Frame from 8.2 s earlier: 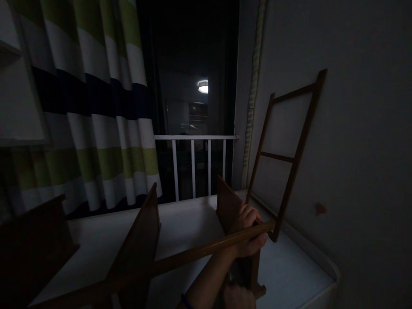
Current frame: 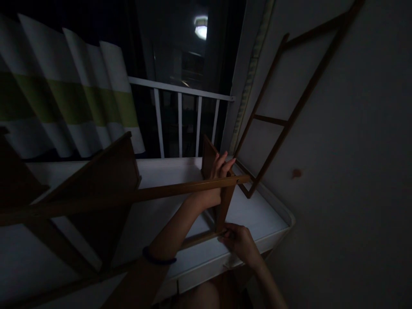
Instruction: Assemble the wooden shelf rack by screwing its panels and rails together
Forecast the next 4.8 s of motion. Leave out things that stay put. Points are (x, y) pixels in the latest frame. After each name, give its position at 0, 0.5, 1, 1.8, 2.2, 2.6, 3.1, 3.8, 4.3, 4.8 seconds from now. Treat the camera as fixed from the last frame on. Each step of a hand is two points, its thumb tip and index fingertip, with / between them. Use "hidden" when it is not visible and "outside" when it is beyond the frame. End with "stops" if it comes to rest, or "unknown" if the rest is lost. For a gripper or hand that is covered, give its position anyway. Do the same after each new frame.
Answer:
wooden shelf panel: (211, 168) (212, 167) (209, 167) (207, 165) (207, 166) (208, 165) (205, 163) (203, 163) stops
long wooden side frame with rails and crossbars: (122, 223) (122, 226) (121, 230) (121, 230) (122, 230) (122, 230) (110, 232) stops
left hand: (231, 185)/(235, 162) (233, 197)/(235, 163) (233, 194)/(234, 165) (230, 191)/(235, 165) (224, 189)/(234, 165) (224, 190)/(234, 164) (220, 189)/(235, 164) (224, 185)/(238, 165) stops

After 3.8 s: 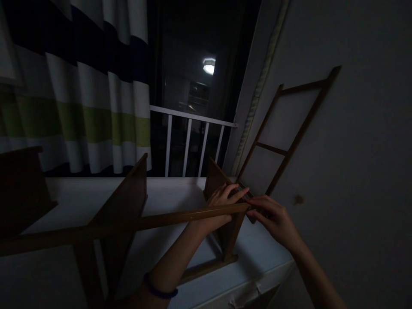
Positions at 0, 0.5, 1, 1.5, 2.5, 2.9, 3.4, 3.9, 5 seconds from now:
left hand: (236, 210)/(249, 191) (232, 211)/(248, 192) (233, 209)/(248, 192) (232, 215)/(241, 190) (234, 214)/(240, 197) (234, 240)/(244, 195) (245, 224)/(244, 196) stops
right hand: (250, 213)/(247, 202) (249, 210)/(247, 203) (248, 210)/(241, 200) (248, 210)/(242, 203) (247, 209)/(242, 203) (247, 208)/(244, 204) (247, 208)/(244, 201) (239, 260)/(239, 239) (229, 265)/(229, 263)

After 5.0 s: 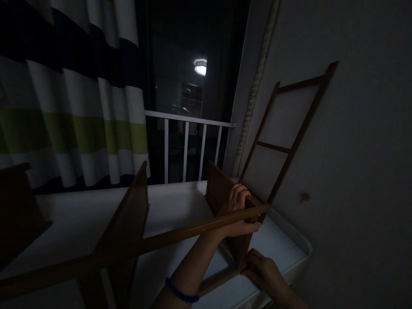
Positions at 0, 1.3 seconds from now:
long wooden side frame with rails and crossbars: (140, 273) (131, 279)
left hand: (259, 228)/(253, 197) (259, 231)/(245, 188)
right hand: (243, 271)/(243, 269) (259, 218)/(253, 218)

